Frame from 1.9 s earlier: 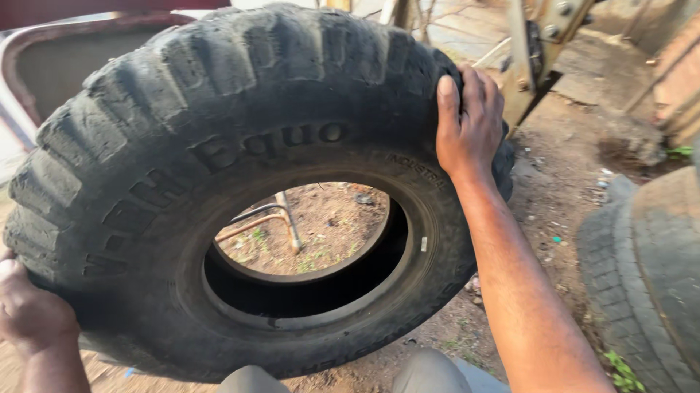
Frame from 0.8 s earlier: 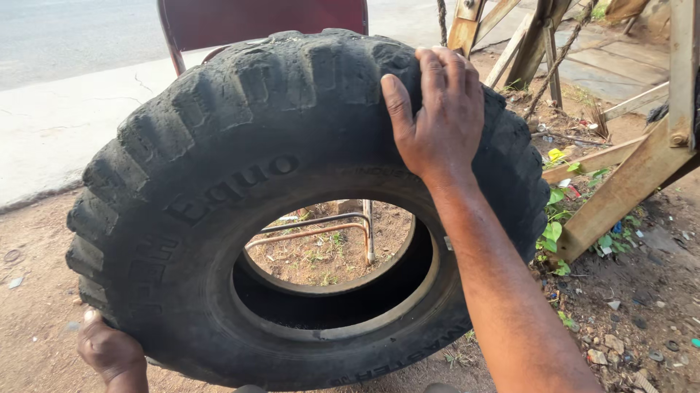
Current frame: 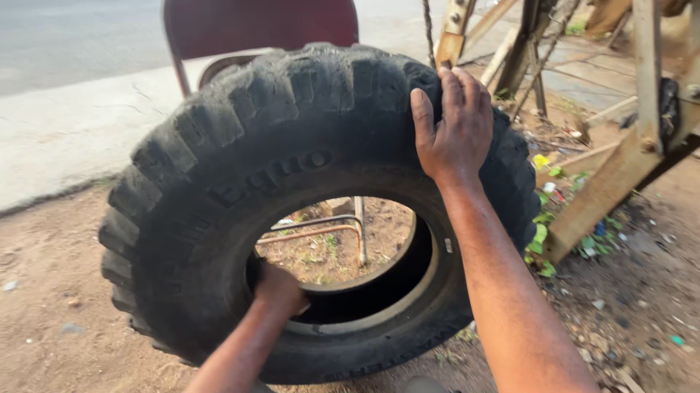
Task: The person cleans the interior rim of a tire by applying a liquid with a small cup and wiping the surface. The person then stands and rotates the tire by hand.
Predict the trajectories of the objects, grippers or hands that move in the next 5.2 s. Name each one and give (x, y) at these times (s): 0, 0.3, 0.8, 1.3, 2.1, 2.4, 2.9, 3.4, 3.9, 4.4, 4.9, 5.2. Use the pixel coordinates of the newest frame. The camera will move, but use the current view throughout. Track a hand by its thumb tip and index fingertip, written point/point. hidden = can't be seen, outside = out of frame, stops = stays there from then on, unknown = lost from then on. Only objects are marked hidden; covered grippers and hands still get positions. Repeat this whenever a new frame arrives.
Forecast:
large black JCB tire: (322, 205) (323, 202) (312, 199) (286, 199) (163, 240) (119, 265) (42, 310) outside outside outside (6, 336) (27, 325)
left hand: (306, 293)/(301, 266) (268, 313)/(263, 300) (268, 327)/(259, 305) (266, 342)/(252, 321) outside outside outside outside outside outside outside outside
right hand: (419, 97)/(447, 73) (447, 105)/(474, 76) (387, 292)/(392, 263) (407, 309)/(415, 287) (321, 283)/(326, 277) (296, 284)/(308, 279) (245, 297)/(254, 292) (189, 293)/(178, 276) (176, 283)/(175, 270) (221, 342)/(209, 319) (231, 357)/(227, 334) (225, 359)/(224, 342)

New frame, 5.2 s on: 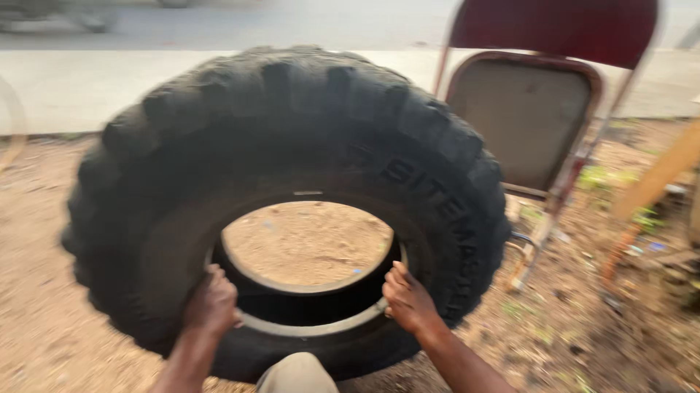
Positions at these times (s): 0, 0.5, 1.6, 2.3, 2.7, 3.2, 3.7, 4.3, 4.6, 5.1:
large black JCB tire: (289, 211) (296, 211) (286, 201) (291, 205) (284, 197) (281, 196) (286, 193) (310, 196) (304, 199) (297, 206)
left hand: (239, 318)/(223, 290) (243, 313)/(229, 288) (417, 217)/(371, 163) (445, 261)/(426, 212) (421, 275)/(422, 236) (375, 268)/(366, 256) (356, 317)/(342, 312) (369, 312)/(359, 306) (377, 239)/(366, 232) (366, 84)/(325, 54)
right hand: (389, 308)/(394, 294) (390, 310)/(395, 292) (392, 291)/(391, 288) (376, 288)/(380, 272) (377, 290)/(379, 276) (386, 284)/(382, 273) (379, 291)/(379, 283) (491, 185)/(539, 153) (467, 186)/(511, 152) (472, 193)/(515, 161)

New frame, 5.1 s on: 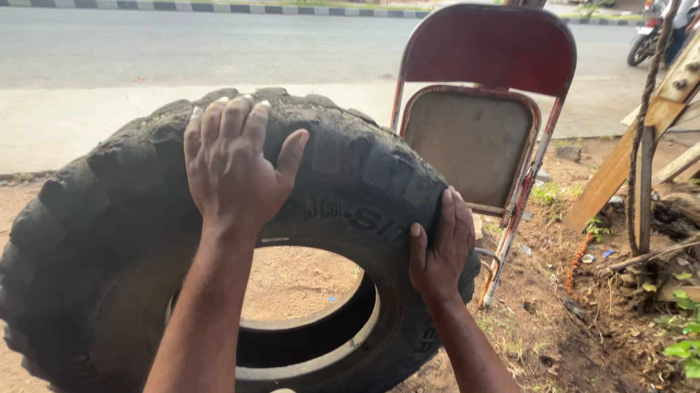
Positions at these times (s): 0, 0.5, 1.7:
large black JCB tire: (241, 251) (224, 244) (324, 265)
left hand: (299, 131)/(259, 105) (230, 154)/(195, 129) (213, 133)/(210, 127)
right hand: (415, 223)/(450, 191) (361, 215)/(387, 178) (426, 265)/(438, 233)

